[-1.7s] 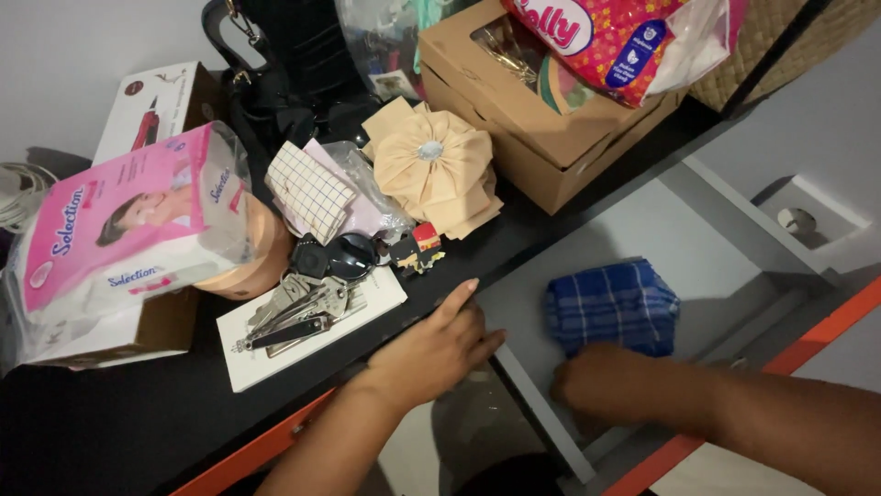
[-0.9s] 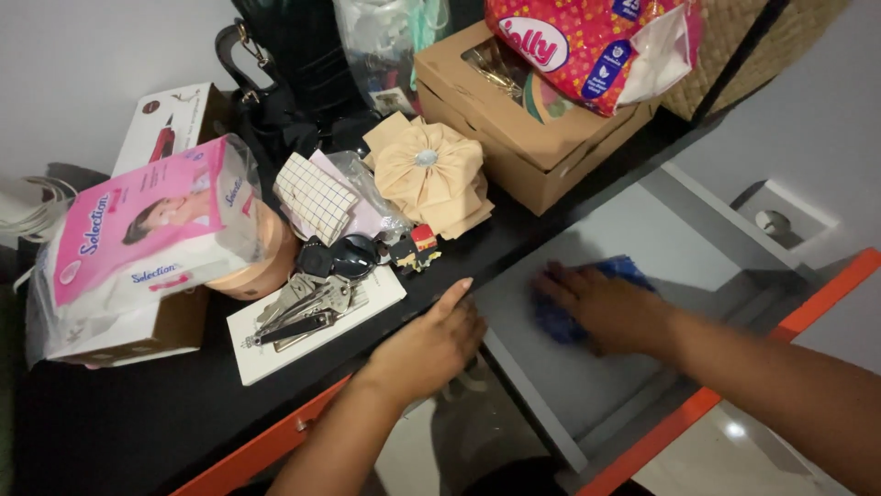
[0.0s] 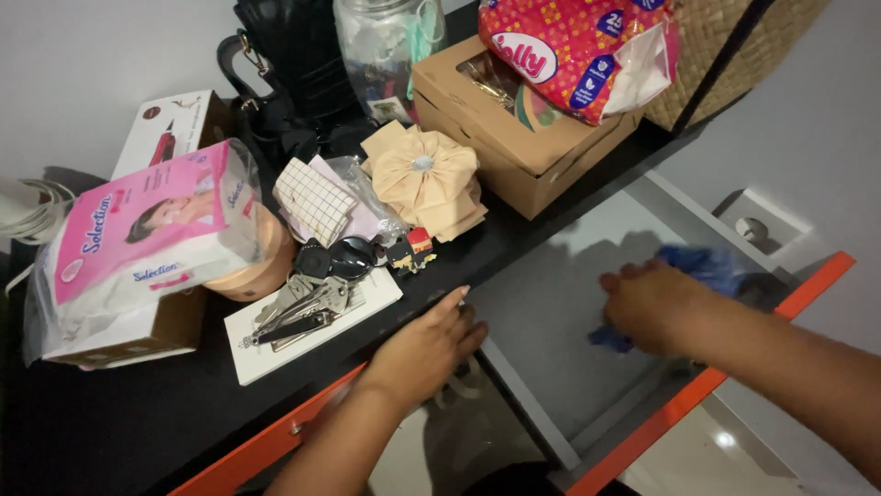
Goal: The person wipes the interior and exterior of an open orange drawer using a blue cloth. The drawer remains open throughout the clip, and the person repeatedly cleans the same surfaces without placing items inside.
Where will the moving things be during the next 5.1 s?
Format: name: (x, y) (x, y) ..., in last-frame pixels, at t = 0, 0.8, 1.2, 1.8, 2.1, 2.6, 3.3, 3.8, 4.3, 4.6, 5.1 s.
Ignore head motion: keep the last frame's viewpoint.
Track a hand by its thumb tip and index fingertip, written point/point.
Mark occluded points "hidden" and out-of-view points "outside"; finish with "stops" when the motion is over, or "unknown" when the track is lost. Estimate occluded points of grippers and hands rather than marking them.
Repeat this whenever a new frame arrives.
blue plaid cloth: (674, 287) (504, 297) (618, 217) (606, 272) (631, 289) (625, 269) (586, 389) (570, 405) (558, 399) (589, 384) (615, 301)
left hand: (461, 362)/(487, 328) (466, 361)/(483, 328) (504, 369)/(473, 342) (510, 380)/(476, 326) (509, 376)/(475, 326) (507, 375)/(474, 328) (506, 376)/(480, 335) (504, 371)/(482, 327) stops
right hand: (637, 337)/(622, 329) (515, 298)/(486, 282) (593, 243)/(592, 218) (619, 308)/(598, 281) (643, 335)/(639, 319) (632, 312)/(613, 263) (610, 392)/(615, 388) (595, 401)/(567, 407) (590, 393)/(570, 395) (625, 368)/(613, 373) (623, 340)/(618, 319)

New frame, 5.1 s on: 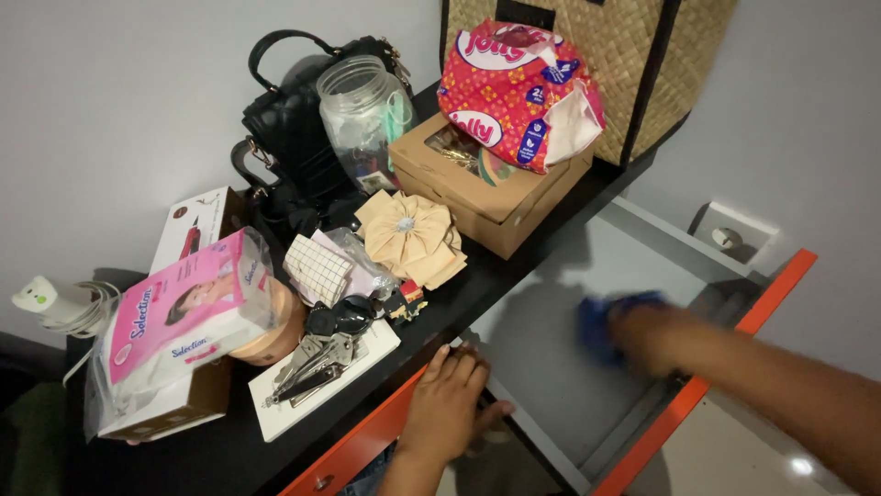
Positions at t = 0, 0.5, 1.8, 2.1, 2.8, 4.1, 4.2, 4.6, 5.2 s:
blue plaid cloth: (613, 324) (611, 260) (521, 323) (572, 259) (530, 290) hidden hidden (567, 410) (506, 307)
right hand: (630, 361)/(623, 341) (612, 293)/(592, 258) (519, 325)/(514, 303) (569, 266)/(570, 242) (514, 318)/(511, 301) (487, 337)/(470, 329) (490, 347)/(470, 334) (606, 451)/(584, 451) (517, 322)/(492, 310)

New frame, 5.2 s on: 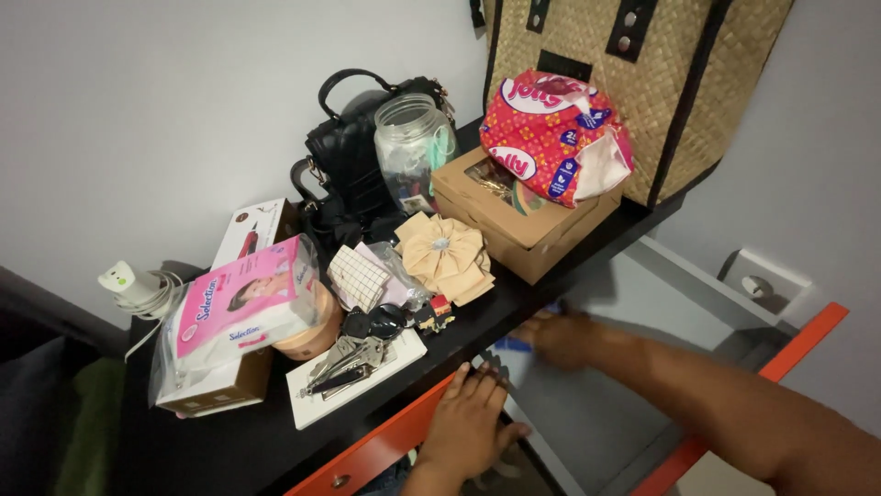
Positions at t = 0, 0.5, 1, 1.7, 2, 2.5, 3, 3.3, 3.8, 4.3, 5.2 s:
blue plaid cloth: (527, 333) (638, 289) (637, 269) (739, 329) (678, 331) (583, 333) (567, 428) (586, 459) (523, 363) (584, 443) (727, 342)
right hand: (538, 349)/(514, 335) (581, 292)/(583, 274) (584, 289)/(584, 281) (694, 375)/(694, 361) (625, 444)/(637, 435) (612, 345)/(608, 350) (595, 443)/(586, 447) (614, 460)/(593, 476) (521, 350)/(507, 345) (593, 440)/(563, 438) (723, 357)/(724, 359)

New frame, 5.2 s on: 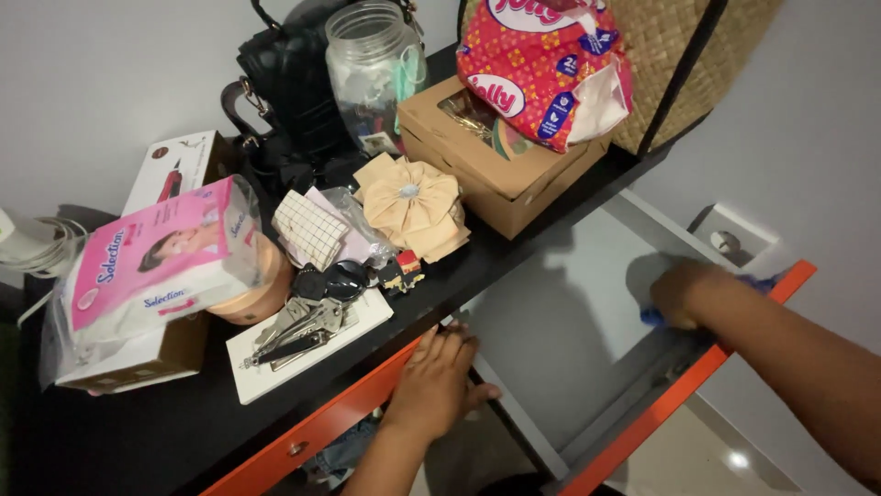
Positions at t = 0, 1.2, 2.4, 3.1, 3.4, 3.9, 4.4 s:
blue plaid cloth: (695, 300) (553, 410) (561, 256) (595, 227) (538, 267) (599, 233) (532, 353)
right hand: (690, 315)/(689, 316) (594, 418)/(554, 418) (538, 287)/(540, 258) (545, 254)/(545, 234) (505, 282)/(510, 285) (599, 266)/(587, 247) (537, 389)/(542, 392)

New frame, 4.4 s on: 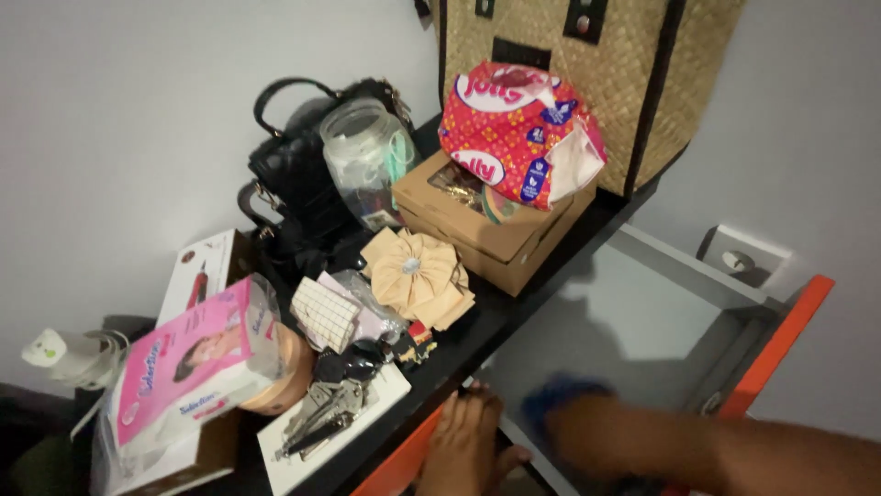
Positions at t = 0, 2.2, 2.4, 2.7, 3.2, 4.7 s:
blue plaid cloth: (562, 404) (736, 310) (762, 294) (740, 301) (747, 357) outside
right hand: (573, 442)/(580, 444) (750, 335)/(744, 305) (783, 314)/(758, 291) (724, 343)/(744, 346) (734, 382)/(765, 365) outside

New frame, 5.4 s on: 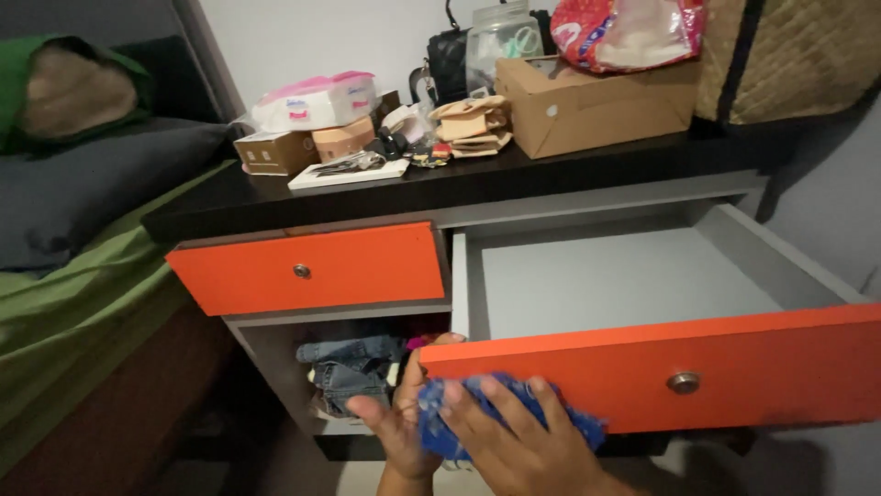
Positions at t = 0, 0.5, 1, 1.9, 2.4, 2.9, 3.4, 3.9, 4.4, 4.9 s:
blue plaid cloth: (496, 416) (583, 369) (879, 346) (466, 366) (779, 367) outside outside outside outside outside
left hand: (355, 401)/(450, 341) (389, 385)/(445, 350) (429, 378)/(442, 346) (372, 391)/(436, 350) (376, 387)/(432, 346) (408, 377)/(438, 344) (397, 376)/(432, 342) (401, 376)/(426, 352) (382, 453)/(395, 389) outside
right hand: (463, 442)/(447, 407) (568, 388)/(574, 319) (860, 311)/outside (425, 363)/(465, 341) (727, 325)/(756, 321) (825, 400)/outside outside (880, 372)/outside outside outside/(603, 443)

